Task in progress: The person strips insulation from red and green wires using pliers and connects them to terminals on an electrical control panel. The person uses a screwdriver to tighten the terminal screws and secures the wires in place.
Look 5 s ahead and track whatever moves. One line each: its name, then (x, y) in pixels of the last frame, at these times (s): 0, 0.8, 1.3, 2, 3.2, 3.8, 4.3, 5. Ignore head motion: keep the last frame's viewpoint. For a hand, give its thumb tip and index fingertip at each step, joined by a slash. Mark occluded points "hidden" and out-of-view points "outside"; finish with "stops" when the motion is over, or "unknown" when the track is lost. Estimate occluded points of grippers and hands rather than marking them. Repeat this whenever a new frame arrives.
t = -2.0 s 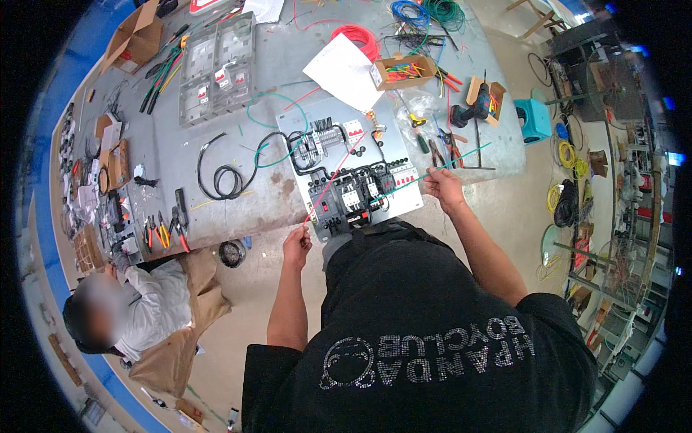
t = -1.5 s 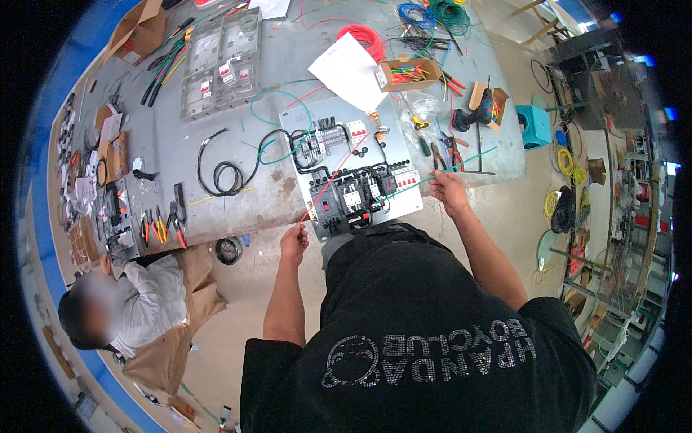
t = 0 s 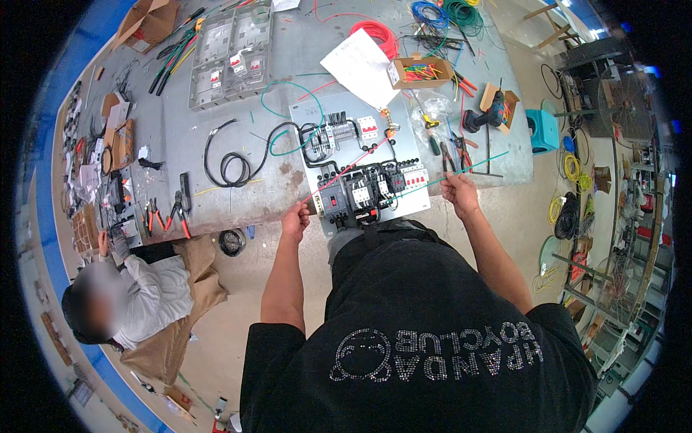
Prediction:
short green wire: (452, 175) (451, 175) (453, 176) (454, 176) (463, 209) stops
right hand: (448, 173)/(447, 176) (447, 174)/(446, 177) (448, 174)/(446, 178) (449, 176)/(447, 180) (463, 205)/(462, 208) unknown

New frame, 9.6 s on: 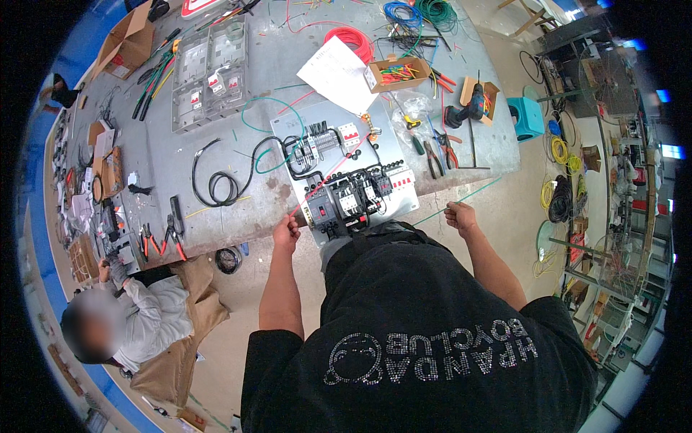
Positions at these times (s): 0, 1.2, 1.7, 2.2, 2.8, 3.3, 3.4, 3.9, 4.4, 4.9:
short red wire: (333, 170) (388, 167) (390, 167) (384, 168) stops
short green wire: (452, 206) (430, 190) (435, 193) (478, 223) (476, 221) (476, 230) (475, 227) stops
left hand: (286, 213)/(293, 217) (374, 162)/(371, 163) (377, 159)/(379, 162) (366, 155)/(369, 159) stops
right hand: (449, 202)/(448, 206) (430, 197)/(428, 193) (436, 202)/(435, 196) (476, 230)/(481, 236) (474, 225)/(475, 234) (474, 233)/(477, 242) (474, 231)/(475, 239) (474, 228)/(473, 235) stops

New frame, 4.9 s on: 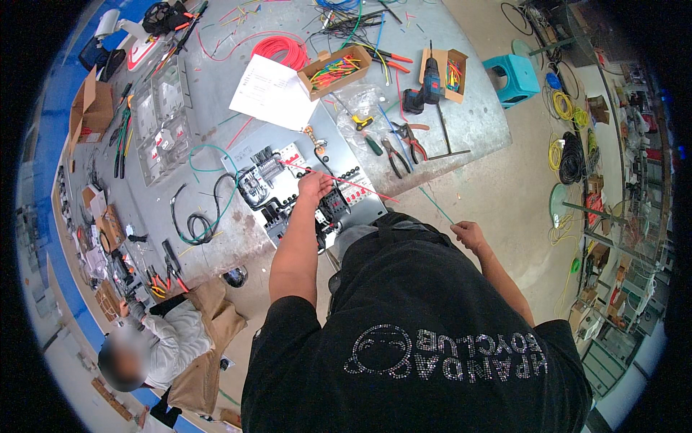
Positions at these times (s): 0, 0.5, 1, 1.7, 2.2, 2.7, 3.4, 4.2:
short red wire: (339, 179) (339, 179) (340, 179) (336, 175) (381, 181) (383, 173) (407, 183) (442, 323)
short green wire: (452, 222) (452, 222) (452, 221) (451, 222) (429, 184) (405, 174) (462, 154) (431, 144)
left hand: (320, 171)/(324, 174) (320, 171)/(324, 174) (319, 170)/(322, 173) (313, 168)/(316, 170) (341, 159)/(348, 161) (359, 154)/(365, 156) (384, 180)/(384, 178) (417, 341)/(416, 335)
right hand: (451, 226)/(453, 231) (451, 226)/(454, 231) (452, 225)/(454, 231) (452, 225)/(453, 229) (428, 193)/(432, 197) (412, 186)/(414, 195) (457, 166)/(458, 174) (412, 134)/(405, 134)

